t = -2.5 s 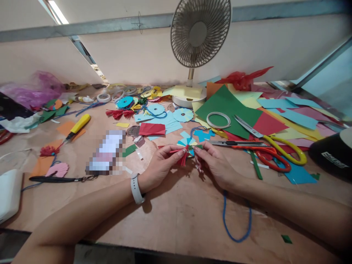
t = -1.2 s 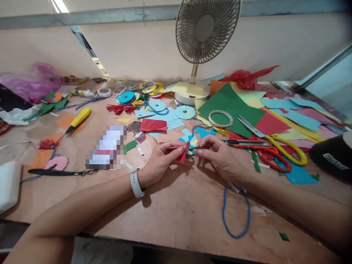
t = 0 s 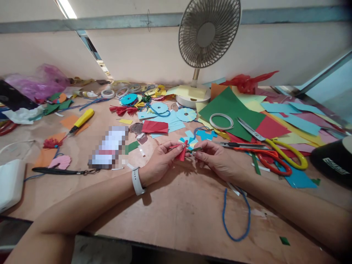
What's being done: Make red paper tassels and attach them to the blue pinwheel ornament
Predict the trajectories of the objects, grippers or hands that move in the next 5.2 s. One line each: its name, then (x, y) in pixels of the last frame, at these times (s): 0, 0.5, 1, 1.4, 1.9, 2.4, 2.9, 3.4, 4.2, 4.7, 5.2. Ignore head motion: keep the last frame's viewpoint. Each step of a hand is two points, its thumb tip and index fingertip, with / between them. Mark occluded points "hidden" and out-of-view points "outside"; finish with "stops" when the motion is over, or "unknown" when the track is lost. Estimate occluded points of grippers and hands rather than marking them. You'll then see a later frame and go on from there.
left hand: (185, 146)/(186, 146) (189, 150)/(188, 151) (188, 149)/(187, 150) (189, 153)/(187, 154) (193, 160)/(190, 159) (190, 155)/(185, 154) (192, 158)/(187, 156) (191, 157)/(188, 151) (190, 156)/(191, 153) (190, 156)/(194, 153) (191, 157)/(195, 154)
right hand: (195, 154)/(197, 153) (199, 154)/(204, 151) (197, 155)/(197, 152) (195, 159)/(192, 156) (196, 159)/(194, 157) (193, 162)/(191, 160) (195, 159)/(186, 149) (196, 159)/(187, 144) (196, 159)/(187, 142) (195, 158)/(186, 143) (195, 158)/(186, 139)

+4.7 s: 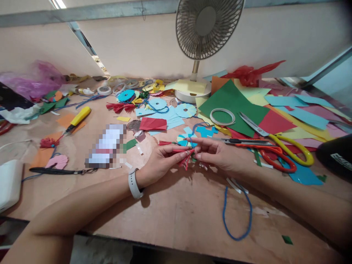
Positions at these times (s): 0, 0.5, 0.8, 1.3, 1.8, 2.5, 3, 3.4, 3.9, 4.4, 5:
left hand: (189, 154)/(193, 151) (190, 155)/(193, 152) (191, 156)/(195, 152) (191, 160)/(194, 147) (192, 162)/(186, 155) (189, 158)/(187, 149) (188, 156)/(188, 148) (188, 156)/(188, 151) (189, 156)/(191, 154) (185, 165)/(193, 169) (187, 156)/(190, 153)
right hand: (194, 156)/(185, 140) (194, 156)/(185, 136) (194, 156)/(186, 134) (196, 155)/(189, 128) (196, 152)/(188, 130) (197, 160)/(188, 132) (197, 159)/(187, 131) (196, 160)/(186, 133) (196, 159)/(187, 141) (196, 158)/(193, 147) (197, 157)/(195, 149)

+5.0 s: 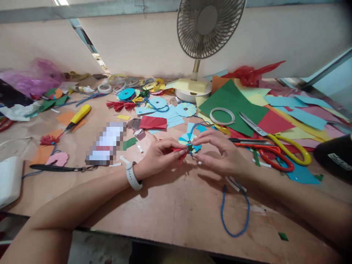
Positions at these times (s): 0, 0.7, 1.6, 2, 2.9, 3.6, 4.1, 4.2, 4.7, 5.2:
white tape backing strip: hidden hidden (199, 162) (198, 162) (210, 160) hidden hidden hidden hidden hidden
left hand: (186, 154)/(189, 151) (186, 155)/(190, 154) (187, 157)/(193, 157) (187, 162)/(191, 162) (188, 158)/(187, 156) (188, 148)/(183, 148) (187, 151)/(183, 149) (187, 151)/(183, 149) (186, 149)/(183, 149) (190, 155)/(185, 155)
right hand: (197, 155)/(194, 147) (195, 156)/(196, 154) (197, 154)/(197, 156) (196, 155)/(200, 155) (199, 147)/(204, 145) (192, 152)/(192, 158) (193, 152)/(197, 157) (192, 153)/(195, 157) (200, 154)/(200, 141) (198, 157)/(196, 160)

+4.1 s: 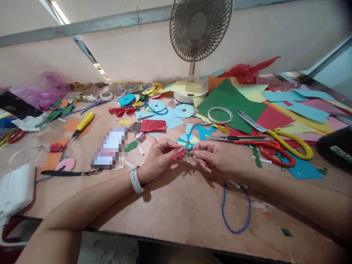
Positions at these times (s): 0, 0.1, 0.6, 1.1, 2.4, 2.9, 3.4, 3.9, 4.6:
left hand: (185, 150)/(181, 149) (185, 151)/(181, 149) (184, 149)/(182, 149) (188, 154)/(184, 154) (187, 152)/(184, 152) (189, 161)/(191, 161) (190, 158)/(187, 135) (188, 155)/(191, 147) (183, 150)/(184, 148)
right hand: (190, 152)/(195, 156) (189, 153)/(193, 156) (198, 153)/(196, 141) (196, 156)/(194, 159) (193, 155)/(191, 151) (194, 152)/(197, 161) (197, 140)/(196, 150) (196, 148)/(194, 154) (191, 128)/(193, 127)

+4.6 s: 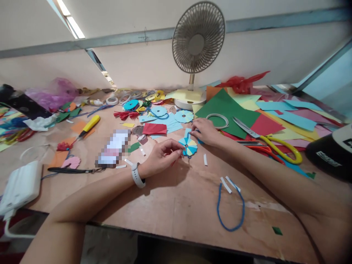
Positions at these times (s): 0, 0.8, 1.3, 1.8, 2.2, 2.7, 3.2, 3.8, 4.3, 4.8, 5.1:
blue and yellow pinwheel ornament with cord and red tassels: (188, 146) (190, 130) (196, 133) (187, 133) (193, 131) (192, 128) (193, 142) (190, 127) (179, 121) stops
left hand: (182, 151)/(183, 149) (183, 115)/(180, 103) (211, 124)/(209, 122) (201, 124)/(204, 123) (209, 121)/(209, 119) (207, 115)/(208, 111) (213, 144)/(211, 138) (199, 106)/(201, 115) unknown
right hand: (190, 132)/(192, 131) (194, 91)/(199, 99) (198, 89)/(207, 95) (212, 101)/(213, 113) (215, 70)/(211, 91) (238, 59)/(221, 80) (324, 30)/(305, 56) (206, 92)/(215, 88) (181, 134)/(188, 138) (182, 133)/(186, 137) (181, 132)/(184, 136)

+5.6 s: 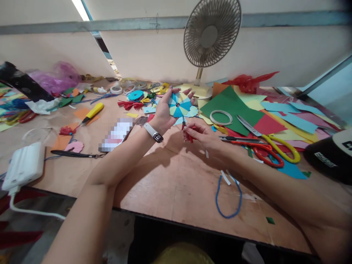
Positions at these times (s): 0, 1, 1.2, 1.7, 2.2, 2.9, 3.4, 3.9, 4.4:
blue and yellow pinwheel ornament with cord and red tassels: (179, 105) (184, 108) (181, 105) (176, 101) (196, 133) (189, 133) (222, 105) (237, 94) (237, 77)
left hand: (175, 85)/(181, 90) (182, 86)/(190, 92) (177, 84)/(186, 88) (173, 81)/(181, 85) (218, 117)/(215, 125) (210, 120)/(208, 124) (208, 131)/(210, 132) (216, 170)/(221, 172) (221, 203)/(236, 211)
right hand: (185, 128)/(186, 132) (183, 132)/(182, 139) (182, 136)/(180, 141) (185, 138)/(182, 141) (208, 102)/(205, 113) (210, 126)/(203, 133) (269, 61)/(257, 83) (291, 55)/(282, 70) (309, 42)/(300, 58)

